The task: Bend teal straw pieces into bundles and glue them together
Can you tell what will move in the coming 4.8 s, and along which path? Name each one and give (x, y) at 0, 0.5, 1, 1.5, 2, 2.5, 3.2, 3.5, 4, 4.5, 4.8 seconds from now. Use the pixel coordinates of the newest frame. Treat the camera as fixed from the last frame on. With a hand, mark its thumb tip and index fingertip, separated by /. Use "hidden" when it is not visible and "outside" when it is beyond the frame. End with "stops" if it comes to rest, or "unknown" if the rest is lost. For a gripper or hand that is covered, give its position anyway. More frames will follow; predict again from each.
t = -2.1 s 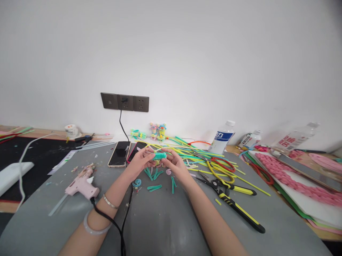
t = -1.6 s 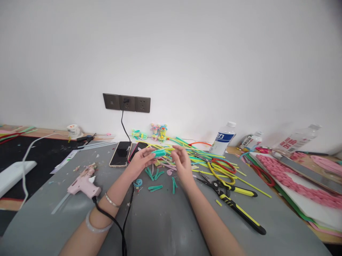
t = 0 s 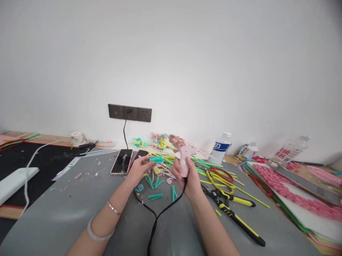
teal straw bundle: (157, 160) (154, 156) (145, 149) (142, 150) (138, 149) (139, 151) (155, 162) (154, 158) stops
pink hot glue gun: (183, 151) (185, 163) (188, 161) (182, 165) (179, 165) (178, 165) (185, 163) (185, 165) (183, 165) stops
left hand: (156, 162)/(155, 157) (153, 158)/(151, 153) (143, 150)/(142, 151) (138, 146)/(142, 152) (133, 146)/(138, 152) (135, 146)/(139, 152) (154, 162)/(152, 159) stops
right hand: (185, 156)/(175, 163) (187, 165)/(177, 169) (190, 164)/(179, 168) (184, 168)/(175, 174) (181, 168)/(172, 174) (178, 168)/(171, 174) (186, 164)/(178, 168) (187, 166)/(177, 172) (185, 169)/(175, 175) (183, 170)/(174, 177) (181, 170)/(174, 178)

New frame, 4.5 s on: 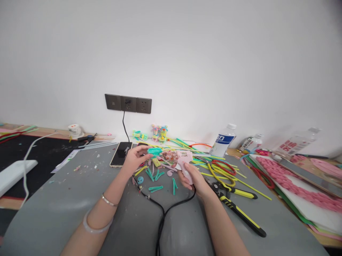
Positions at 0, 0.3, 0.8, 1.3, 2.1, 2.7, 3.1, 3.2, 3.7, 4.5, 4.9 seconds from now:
pink hot glue gun: (183, 158) (182, 158) (183, 159) (184, 158) (93, 164) (71, 187) (74, 188) stops
right hand: (184, 163)/(175, 170) (182, 163)/(174, 170) (183, 163)/(175, 171) (183, 162)/(176, 170) (100, 186)/(108, 151) (69, 208)/(80, 172) (142, 166)/(133, 159) (161, 157)/(158, 150) (160, 156)/(161, 147) (162, 153)/(162, 149) (162, 153)/(162, 151)

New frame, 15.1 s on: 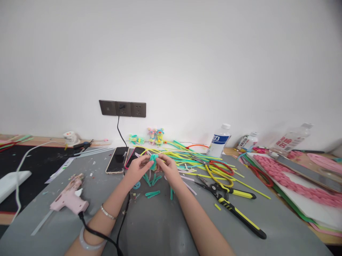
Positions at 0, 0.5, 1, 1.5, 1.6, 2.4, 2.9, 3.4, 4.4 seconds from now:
right hand: (155, 158)/(154, 159) (154, 159)/(153, 158) (155, 159)/(153, 157) (155, 159)/(154, 157) (155, 159)/(155, 157) (155, 158)/(154, 156) (163, 153)/(165, 158) (161, 154)/(161, 159) (155, 158)/(155, 158)

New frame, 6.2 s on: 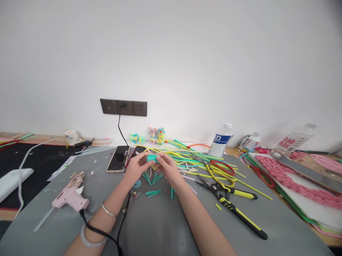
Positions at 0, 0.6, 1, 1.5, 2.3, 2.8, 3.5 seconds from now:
left hand: (155, 161)/(153, 157) (154, 163)/(152, 159) (154, 163)/(155, 156) (154, 163)/(155, 153) (151, 161)/(150, 150) (154, 162)/(154, 155) (153, 162)/(151, 155)
right hand: (156, 156)/(155, 156) (153, 161)/(150, 156) (153, 163)/(150, 154) (156, 160)/(154, 155) (158, 157)/(155, 153) (157, 158)/(155, 154) (161, 154)/(159, 154)

